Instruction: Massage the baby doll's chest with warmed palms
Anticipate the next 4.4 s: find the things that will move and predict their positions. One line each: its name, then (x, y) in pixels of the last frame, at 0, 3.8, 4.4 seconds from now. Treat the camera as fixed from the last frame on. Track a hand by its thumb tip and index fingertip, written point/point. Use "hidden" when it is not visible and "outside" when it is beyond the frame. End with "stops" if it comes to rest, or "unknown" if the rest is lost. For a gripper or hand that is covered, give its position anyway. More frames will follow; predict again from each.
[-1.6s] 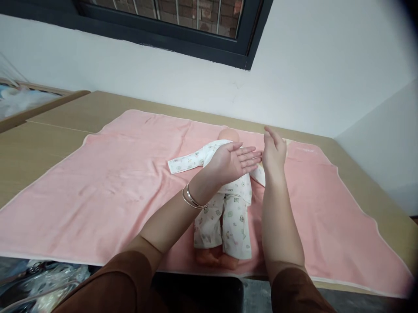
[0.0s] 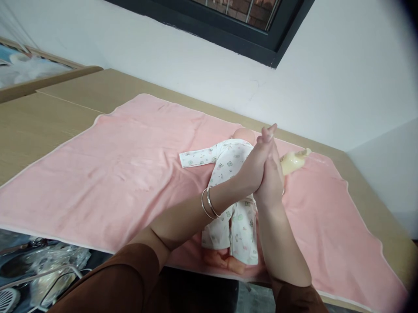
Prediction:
left hand: (295, 172)/(326, 152) (261, 138)/(260, 128) (245, 143)/(246, 138)
right hand: (269, 151)/(267, 123) (250, 147)/(248, 134) (243, 156)/(249, 148)

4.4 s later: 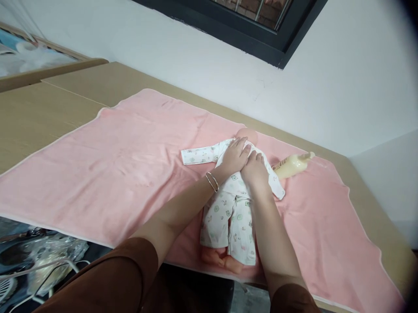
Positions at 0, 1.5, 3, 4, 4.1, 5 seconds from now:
left hand: (248, 143)/(249, 138) (251, 150)/(253, 146) (243, 153)/(242, 156) (244, 153)/(244, 149) (244, 154)/(244, 152) (247, 156)/(246, 151)
right hand: (245, 156)/(251, 149) (247, 152)/(244, 143) (253, 156)/(248, 159) (250, 153)/(250, 146) (249, 154)/(246, 148) (252, 155)/(247, 150)

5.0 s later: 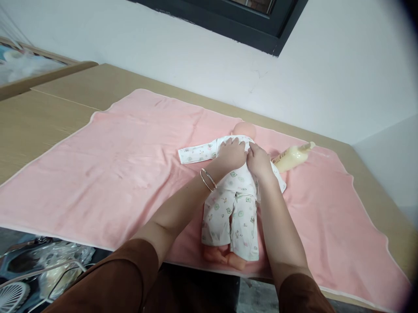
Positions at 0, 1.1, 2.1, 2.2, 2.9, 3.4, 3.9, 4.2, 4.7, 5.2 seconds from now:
left hand: (245, 151)/(244, 145) (243, 147)/(242, 144) (242, 147)/(241, 141) (242, 147)/(241, 141) (242, 147)/(242, 142) (242, 147)/(242, 142) (236, 157)/(238, 161) (245, 148)/(240, 142) (240, 154)/(241, 155) (243, 150)/(240, 155)
right hand: (250, 150)/(245, 145) (249, 148)/(248, 142) (248, 148)/(247, 141) (249, 148)/(247, 141) (248, 148)/(247, 141) (248, 148)/(247, 141) (249, 153)/(244, 159) (248, 149)/(247, 141) (250, 152)/(245, 154) (248, 152)/(245, 151)

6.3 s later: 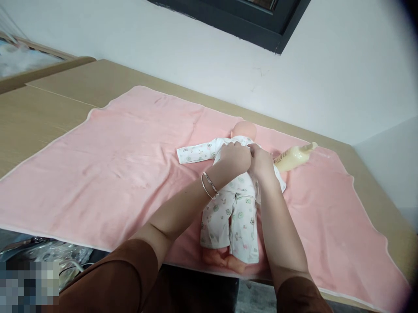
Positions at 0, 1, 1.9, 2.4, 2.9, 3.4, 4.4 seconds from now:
left hand: (244, 156)/(243, 155) (241, 149)/(240, 148) (242, 147)/(243, 138) (242, 147)/(243, 140) (242, 147)/(242, 141) (242, 147)/(241, 144) (246, 150)/(245, 152)

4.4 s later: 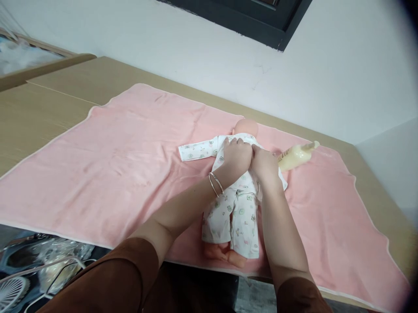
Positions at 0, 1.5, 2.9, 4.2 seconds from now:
left hand: (247, 148)/(246, 151) (243, 149)/(244, 149) (243, 146)/(242, 137) (245, 146)/(241, 137)
right hand: (252, 150)/(248, 152) (251, 150)/(246, 145) (250, 146)/(249, 139) (249, 147)/(247, 141)

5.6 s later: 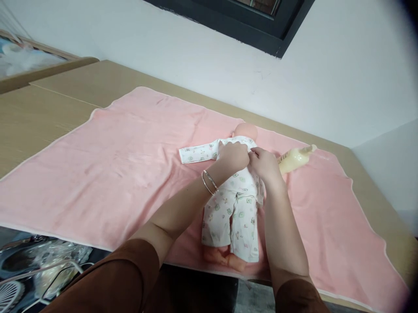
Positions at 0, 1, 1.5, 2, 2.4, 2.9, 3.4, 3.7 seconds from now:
left hand: (243, 153)/(244, 157) (242, 139)/(241, 134) (243, 140)/(243, 136) (243, 140)/(242, 137) (243, 140)/(243, 138) (254, 132)/(259, 132) (279, 140)/(294, 147) (286, 142)/(308, 146)
right hand: (252, 153)/(245, 156) (248, 149)/(249, 139) (245, 148)/(245, 140) (244, 148)/(243, 141) (244, 149)/(244, 141) (281, 139)/(285, 121) (304, 150)/(308, 135) (295, 152)/(305, 135)

